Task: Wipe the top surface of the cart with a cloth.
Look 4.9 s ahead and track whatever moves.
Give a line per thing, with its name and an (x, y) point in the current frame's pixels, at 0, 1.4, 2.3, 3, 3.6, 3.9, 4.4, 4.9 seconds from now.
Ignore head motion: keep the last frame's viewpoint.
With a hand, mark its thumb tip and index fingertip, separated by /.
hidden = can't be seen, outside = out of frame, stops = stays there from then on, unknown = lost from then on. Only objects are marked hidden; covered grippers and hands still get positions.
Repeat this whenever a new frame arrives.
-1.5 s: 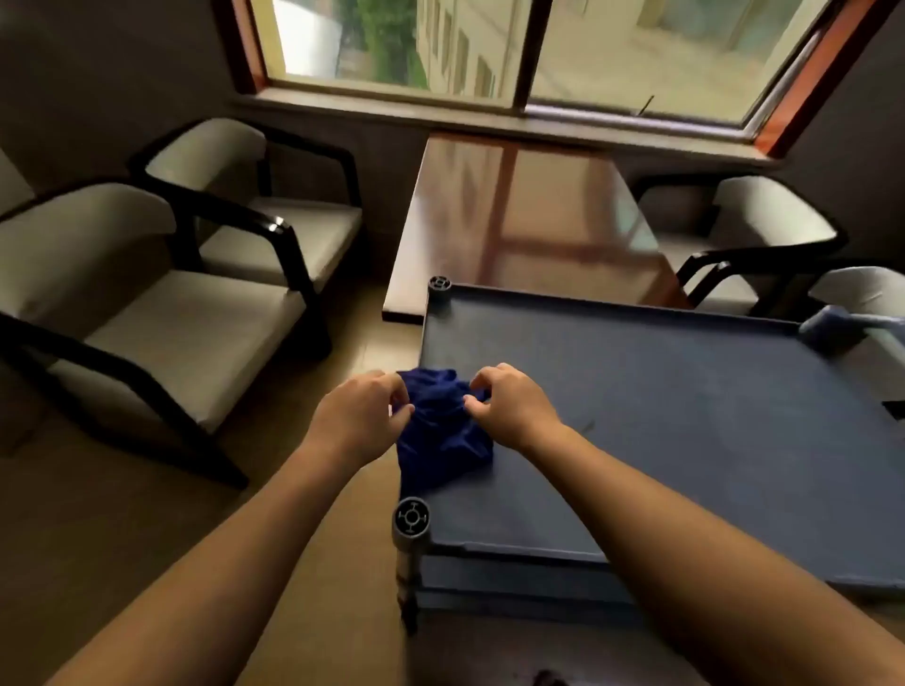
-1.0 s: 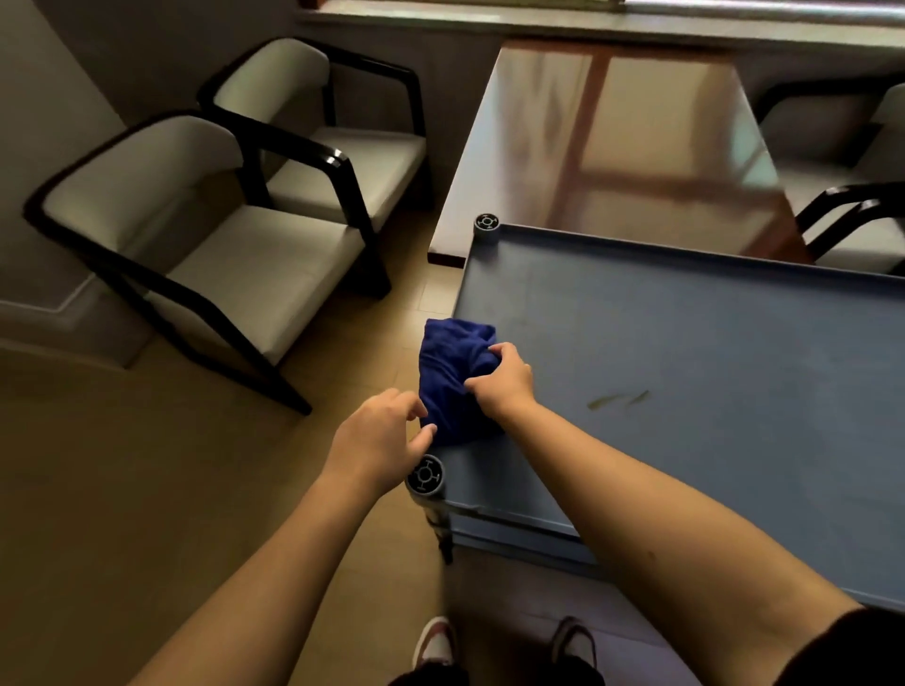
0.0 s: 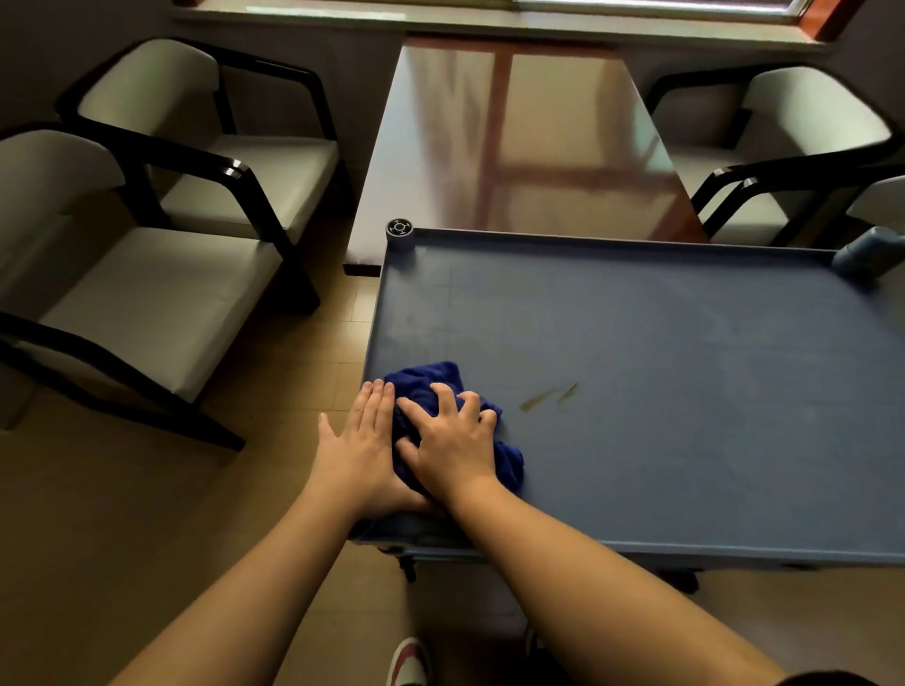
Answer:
dark blue cloth: (445, 424) (534, 394) (637, 484) (498, 344) (484, 344) (614, 362) (621, 341) (476, 305)
left hand: (444, 496)/(387, 381) (476, 499)/(432, 369) (475, 506)/(437, 373) (488, 464)/(423, 353) (491, 461)/(427, 350) (493, 459)/(430, 349) (494, 457)/(428, 347) (493, 455)/(423, 342)
right hand: (407, 440)/(410, 405) (526, 395)/(527, 367) (626, 516)/(624, 488) (487, 335)/(487, 315) (480, 355)/(481, 340) (608, 368)/(609, 355) (616, 333)/(616, 315) (435, 304)/(438, 284)

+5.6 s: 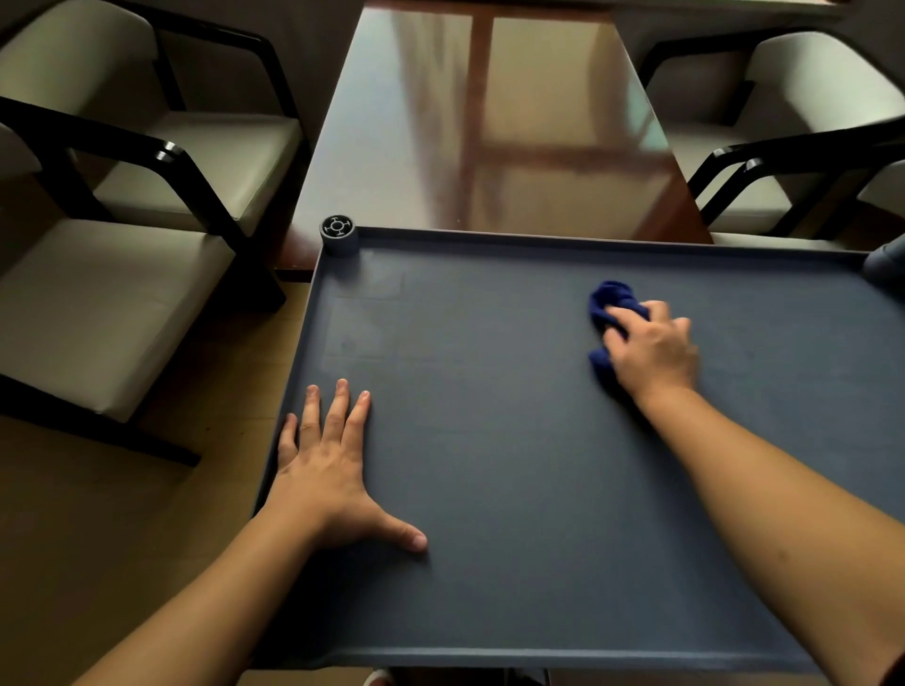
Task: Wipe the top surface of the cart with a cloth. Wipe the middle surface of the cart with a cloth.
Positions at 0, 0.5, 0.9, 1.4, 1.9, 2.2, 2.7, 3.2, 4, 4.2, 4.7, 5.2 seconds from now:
dark blue cloth: (619, 330) (615, 382) (446, 549) outside outside outside (450, 557) (452, 529) (589, 547) (587, 542) (501, 519) (435, 485)
left hand: (432, 542)/(359, 381) (428, 529)/(360, 385) (442, 524)/(465, 518) outside outside outside/(487, 675) (432, 568)/(407, 519) (438, 601)/(383, 501) (440, 605)/(384, 507) (439, 602)/(383, 503) (442, 581)/(384, 485) (442, 570)/(381, 474)
right hand: (621, 334)/(623, 316) (613, 375)/(613, 354) (440, 534)/(460, 495) outside outside outside/(509, 682) (452, 516)/(452, 501) (402, 531)/(409, 499) (577, 530)/(577, 510) (576, 526)/(587, 501) (504, 498)/(498, 483) (391, 487)/(388, 466)

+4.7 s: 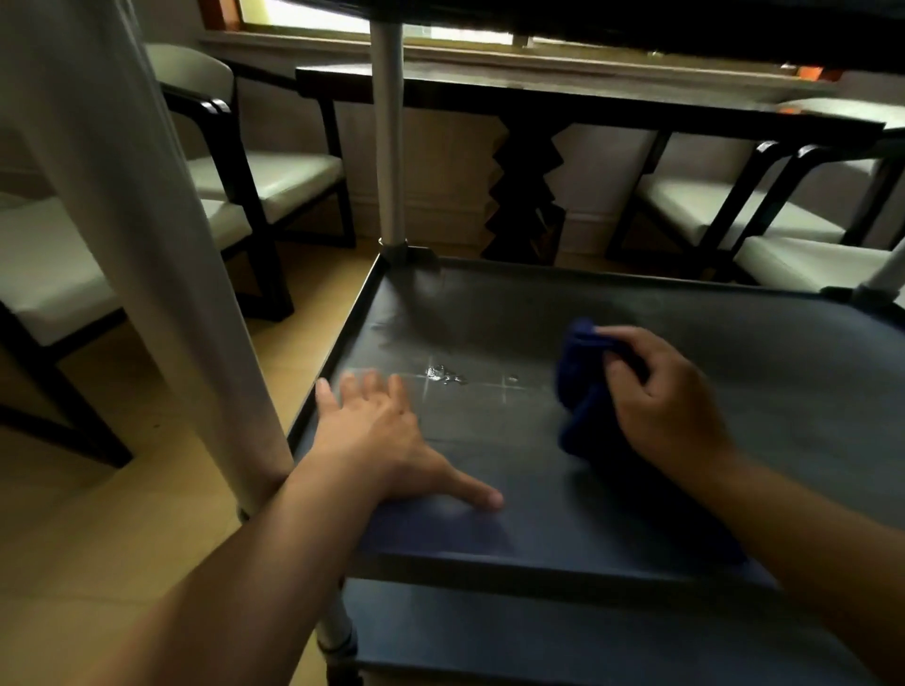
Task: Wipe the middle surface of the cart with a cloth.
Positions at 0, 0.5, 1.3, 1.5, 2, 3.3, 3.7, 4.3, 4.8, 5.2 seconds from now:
dark blue cloth: (605, 407) (478, 385) (690, 417) (678, 417) (455, 383) (558, 338) (443, 326) (652, 363) (698, 381) (670, 673)
left hand: (499, 502)/(395, 372) (499, 486)/(392, 361) (502, 485)/(391, 363) (503, 486)/(390, 364) (498, 483)/(373, 360) (499, 484)/(391, 362) (499, 482)/(391, 360) (499, 482)/(392, 359) (506, 446)/(402, 363) outside/(620, 635)
right hand: (611, 357)/(596, 335) (407, 367)/(404, 351) (663, 394)/(675, 365) (641, 366)/(641, 347) (396, 366)/(399, 345) (521, 293)/(522, 282) (425, 331)/(426, 319) (650, 336)/(649, 328) (704, 324)/(708, 312) outside/(730, 682)

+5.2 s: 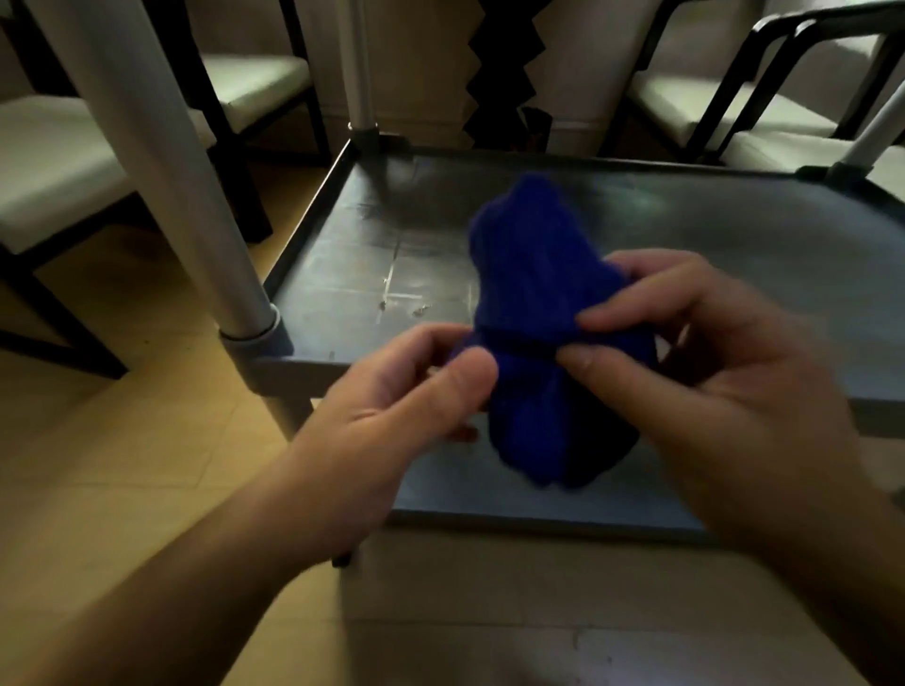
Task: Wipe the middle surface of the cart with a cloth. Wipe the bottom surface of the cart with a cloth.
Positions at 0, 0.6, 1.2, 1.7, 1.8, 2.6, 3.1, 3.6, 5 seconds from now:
dark blue cloth: (549, 339) (479, 600) (492, 507) (476, 458) (471, 459) (453, 444) (521, 464) (599, 468) (591, 450)
left hand: (510, 382)/(527, 356) (475, 536)/(483, 526) (471, 469)/(472, 459) (445, 457)/(408, 401) (442, 491)/(395, 408) (437, 499)/(385, 414) (441, 505)/(385, 417) (438, 507)/(393, 417) (422, 513)/(390, 414)
right hand: (578, 374)/(591, 330) (490, 573)/(476, 557) (516, 466)/(505, 449) (476, 423)/(491, 400) (456, 429)/(465, 404) (403, 443)/(406, 421) (496, 453)/(498, 438) (564, 456)/(584, 435) (567, 431)/(578, 422)

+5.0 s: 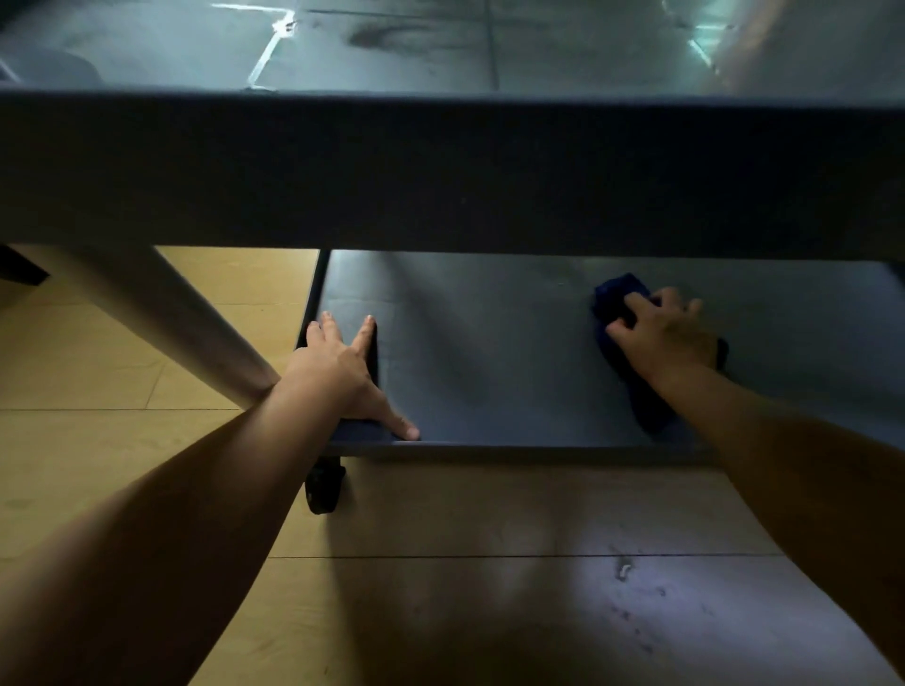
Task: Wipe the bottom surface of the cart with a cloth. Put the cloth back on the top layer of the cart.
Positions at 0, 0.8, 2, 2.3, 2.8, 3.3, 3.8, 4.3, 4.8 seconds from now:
dark blue cloth: (645, 347) (506, 326) (538, 327) (500, 339) (640, 371) (646, 375) (471, 352) (446, 370) hidden
left hand: (419, 435)/(370, 308) (415, 438)/(381, 310) (418, 441)/(379, 313) (414, 439)/(378, 313) (415, 439)/(378, 315) (436, 414)/(411, 338) (462, 332)/(473, 333) (431, 334)/(419, 326) unknown
right hand: (613, 322)/(627, 311) (492, 314)/(496, 301) (516, 309)/(505, 290) (455, 357)/(448, 334) (623, 378)/(616, 358) (633, 358)/(649, 352) (486, 333)/(471, 308) (467, 353)/(477, 315) unknown

